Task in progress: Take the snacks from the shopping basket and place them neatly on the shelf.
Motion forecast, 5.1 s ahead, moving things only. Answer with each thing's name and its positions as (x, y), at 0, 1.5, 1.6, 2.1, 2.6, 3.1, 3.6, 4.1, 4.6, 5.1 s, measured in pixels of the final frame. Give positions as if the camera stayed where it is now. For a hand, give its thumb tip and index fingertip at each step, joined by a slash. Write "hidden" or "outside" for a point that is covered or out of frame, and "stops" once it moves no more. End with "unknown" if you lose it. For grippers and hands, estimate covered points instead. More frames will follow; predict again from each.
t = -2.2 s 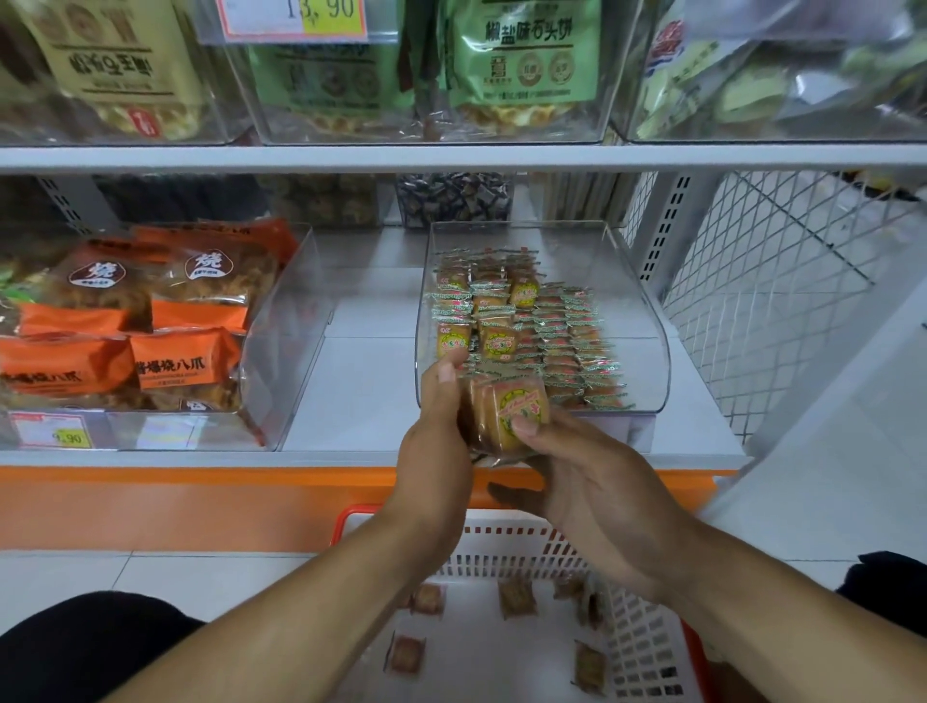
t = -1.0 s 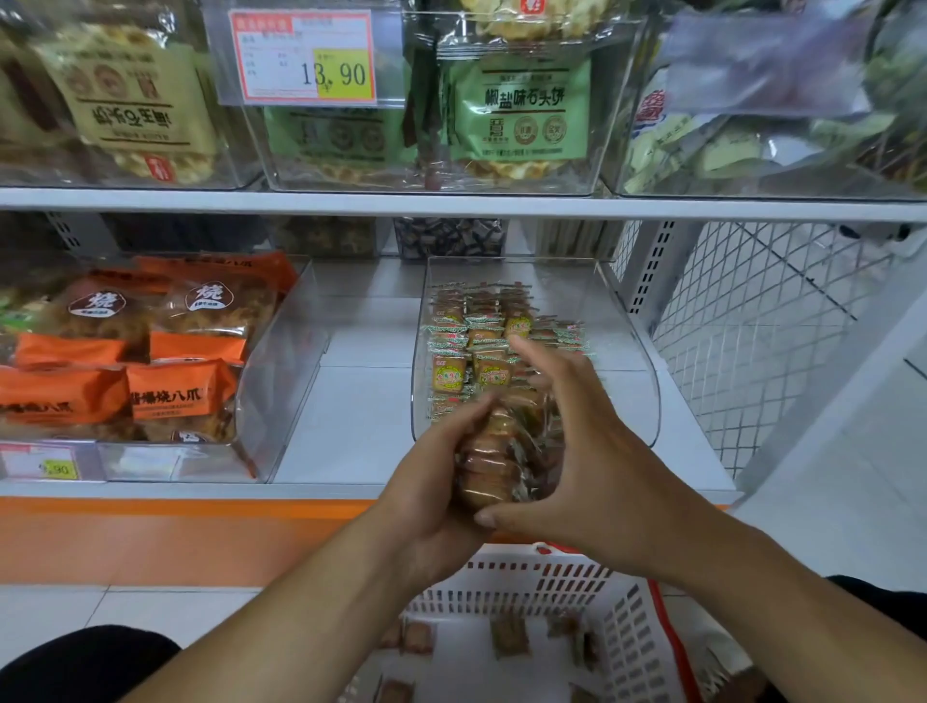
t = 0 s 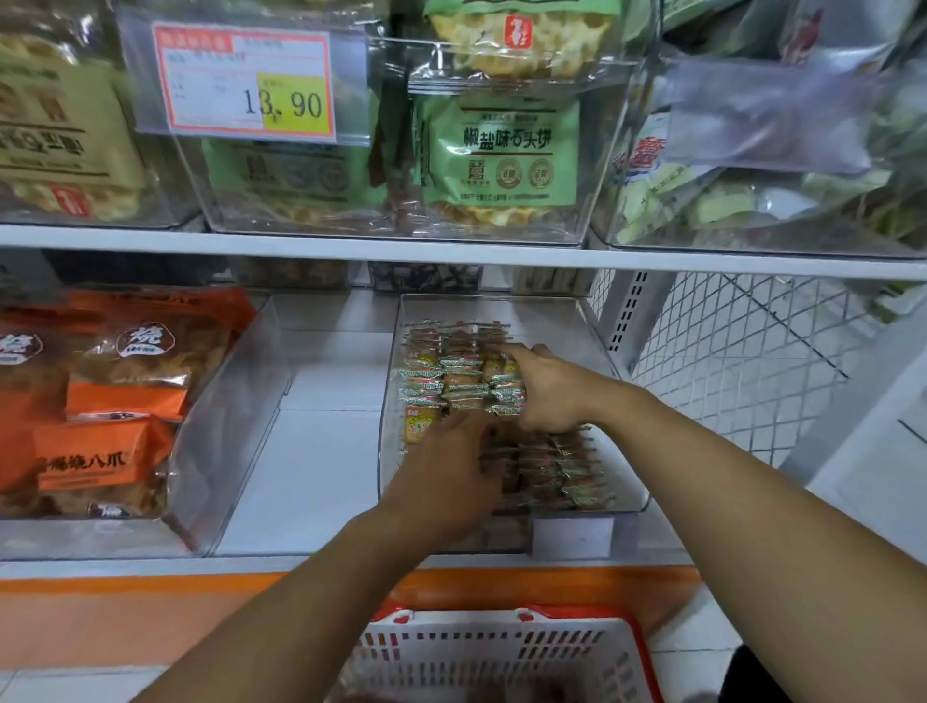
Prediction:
stack of small wrapped snacks: (504, 388) (502, 402) (501, 403) (501, 408) (503, 419) stops
left hand: (497, 460)/(508, 419) (477, 456)/(478, 417) (477, 458)/(475, 414) (469, 457)/(476, 420) (486, 638)/(465, 660) outside outside outside outside outside
right hand: (516, 423)/(498, 340) (501, 421)/(498, 359) (497, 417)/(503, 360) (511, 426)/(512, 350) (529, 551)/(511, 555) outside outside outside/(563, 693) outside outside

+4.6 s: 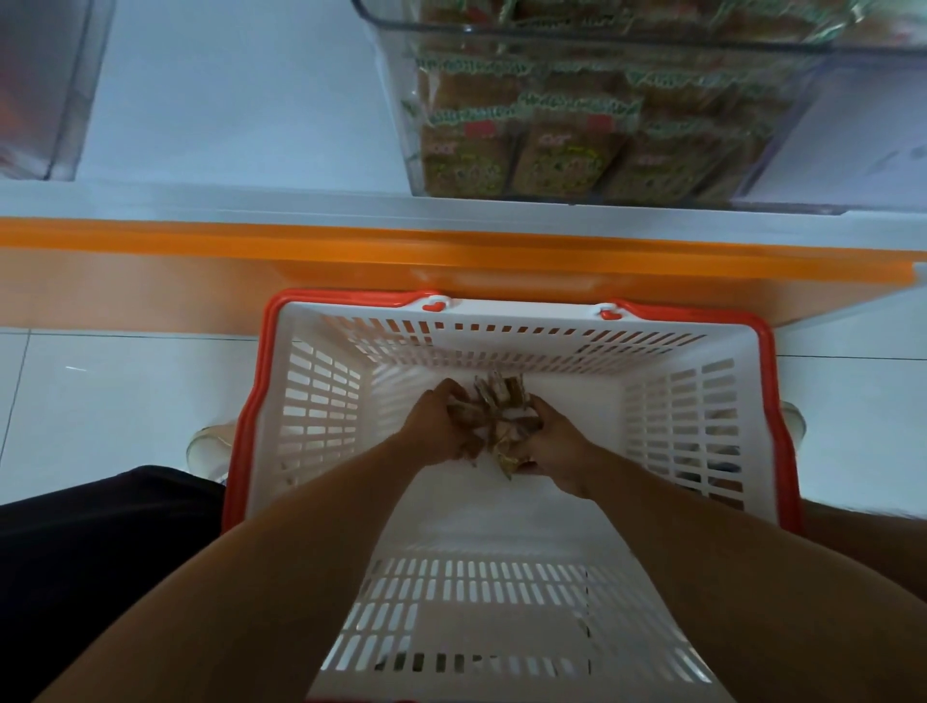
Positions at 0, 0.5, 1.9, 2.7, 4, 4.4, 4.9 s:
bunch of small wrapped snacks: (497, 420) (490, 420) (754, 112) hidden hidden hidden hidden
left hand: (477, 436)/(466, 405) (502, 401)/(495, 399) outside/(601, 98) unknown

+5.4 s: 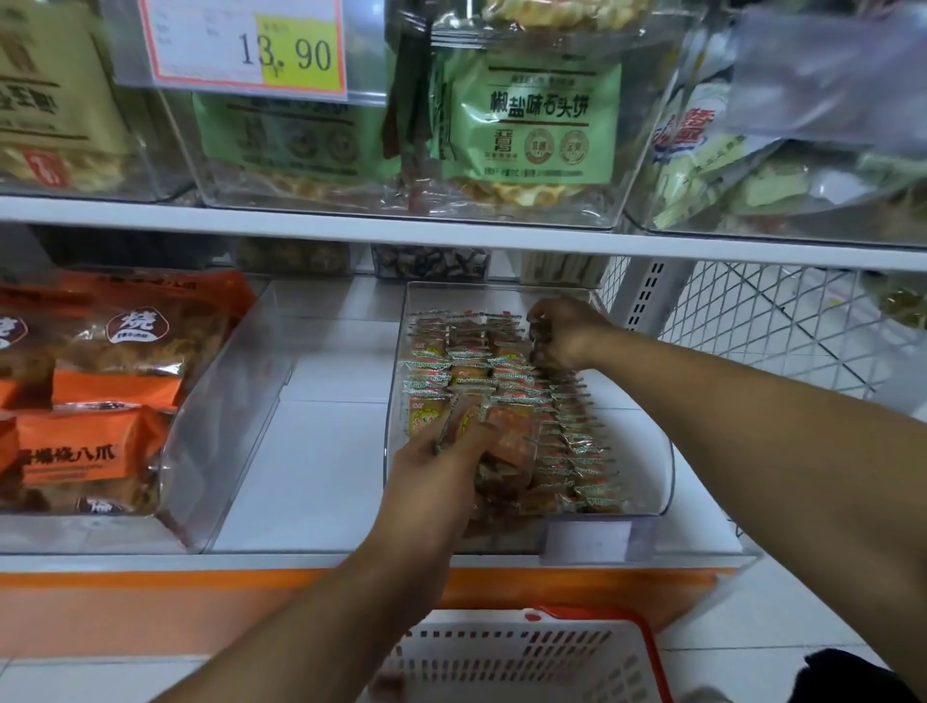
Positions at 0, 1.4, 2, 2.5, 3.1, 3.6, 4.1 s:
bunch of small wrapped snacks: (490, 439) (471, 480) (467, 511) (479, 512) (469, 503) (483, 505) (413, 480)
left hand: (498, 420)/(496, 404) (440, 404)/(495, 421) (440, 437)/(498, 447) (441, 449)/(504, 454) (421, 452)/(467, 456) (449, 456)/(478, 457) (382, 428)/(423, 439)
right hand: (539, 339)/(539, 340) (470, 471)/(474, 431) (502, 480)/(487, 442) (506, 499)/(502, 442) (545, 468)/(537, 425) (508, 472)/(476, 467) (564, 451)/(526, 413)

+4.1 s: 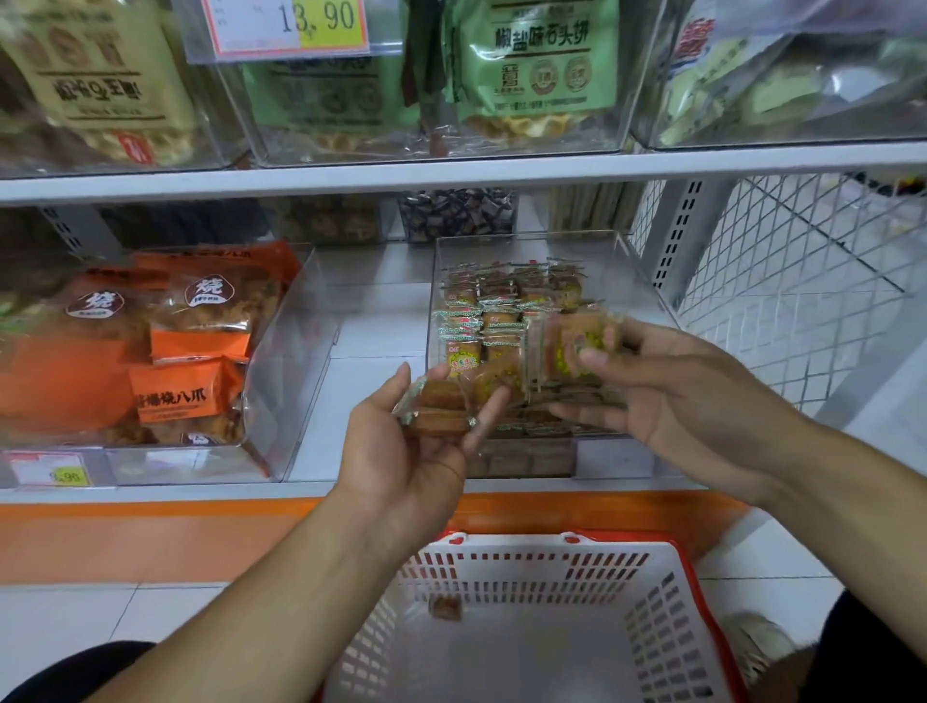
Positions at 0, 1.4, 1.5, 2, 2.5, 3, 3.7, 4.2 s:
bunch of small wrapped snacks: (452, 401) (471, 435) (471, 430) (491, 393) (499, 390) (504, 386) (489, 365) (493, 342)
small stack of wrapped snacks: (575, 348) (560, 425) (564, 418) (600, 356) (579, 308) (570, 304) (564, 285) (564, 285)
left hand: (422, 358)/(458, 366) (523, 445)/(539, 429) (515, 442)/(536, 422) (538, 371)/(539, 367) (540, 364)/(548, 363) (507, 324)/(534, 357) (470, 343)/(517, 358) (469, 366)/(482, 345)
right hand: (583, 361)/(549, 337) (575, 447)/(534, 384) (578, 439)/(532, 369) (582, 386)/(562, 329) (582, 316)/(582, 265) (578, 324)/(592, 258) (513, 348)/(512, 321) (526, 347)/(528, 314)

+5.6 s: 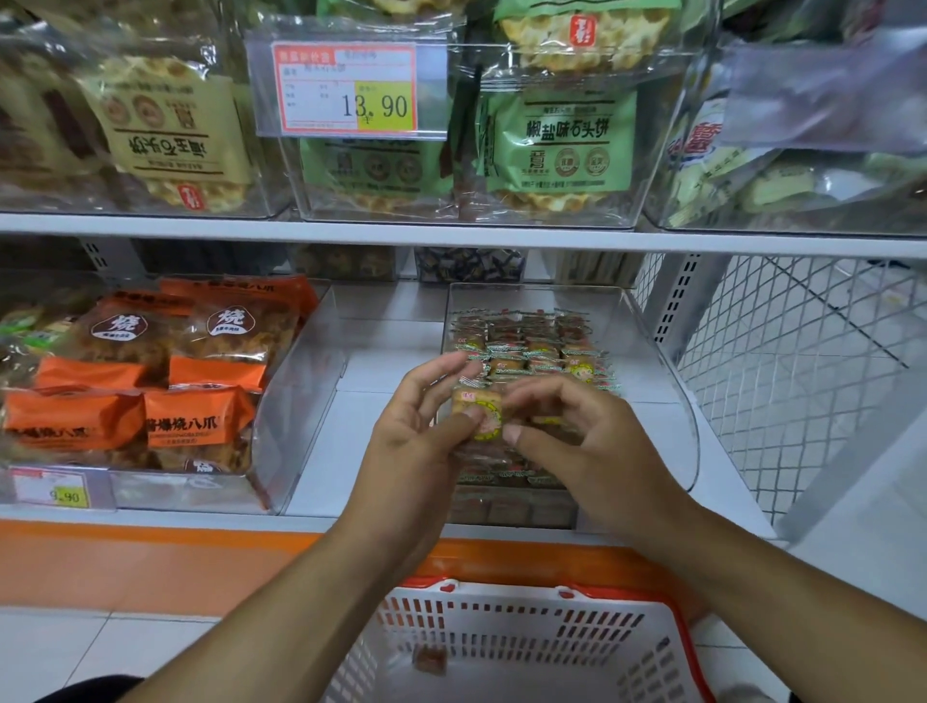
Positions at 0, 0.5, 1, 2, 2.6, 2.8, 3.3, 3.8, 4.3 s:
bunch of small wrapped snacks: (485, 415) (593, 373) (584, 383) stops
small yellow-label snack packet: (429, 659) (429, 659) (429, 659) (429, 659) (429, 659) (430, 657) (423, 693) (484, 645) (551, 453)
left hand: (486, 414)/(466, 357) (543, 418)/(558, 385) (539, 459)/(543, 414) (492, 506)/(493, 510) outside outside outside (458, 651)/(471, 633) (522, 458)/(531, 437)
right hand: (509, 428)/(502, 403) (592, 389)/(594, 355) (591, 402)/(593, 343) (534, 455)/(503, 458) (485, 693)/(451, 645) (430, 696)/(424, 649) (437, 690)/(420, 687) (466, 677)/(460, 614) (541, 475)/(542, 436)

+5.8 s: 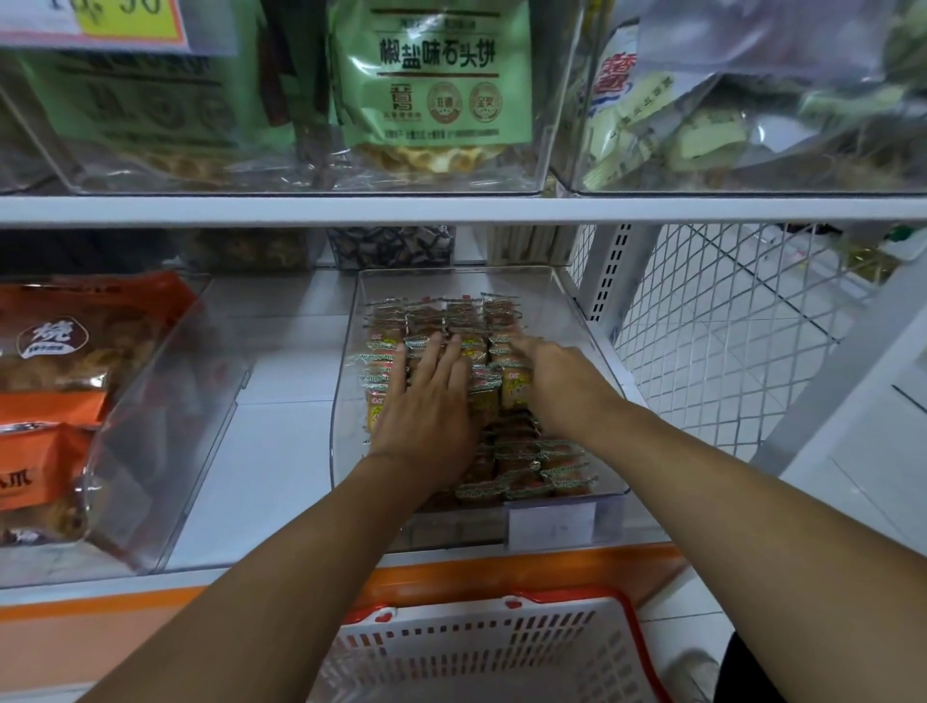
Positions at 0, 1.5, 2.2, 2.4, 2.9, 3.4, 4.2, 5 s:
small yellow-label snack packet: (516, 384) (478, 399) (462, 392) (464, 395) (468, 401) (472, 408) (472, 408) hidden
small yellow-label snack packet: hidden hidden hidden hidden hidden hidden (478, 364) (439, 389)
left hand: (478, 401)/(465, 342) (512, 485)/(454, 400) (508, 519)/(441, 417) (504, 517)/(411, 417) (505, 486)/(415, 399) (511, 522)/(423, 421) (504, 511)/(422, 411) (509, 499)/(419, 404)
right hand: (543, 396)/(513, 333) (487, 393)/(472, 374) (458, 389)/(449, 364) (432, 405)/(430, 379) (436, 393)/(434, 388) (469, 408)/(463, 378) (481, 361)/(473, 349) (424, 402)/(423, 373)

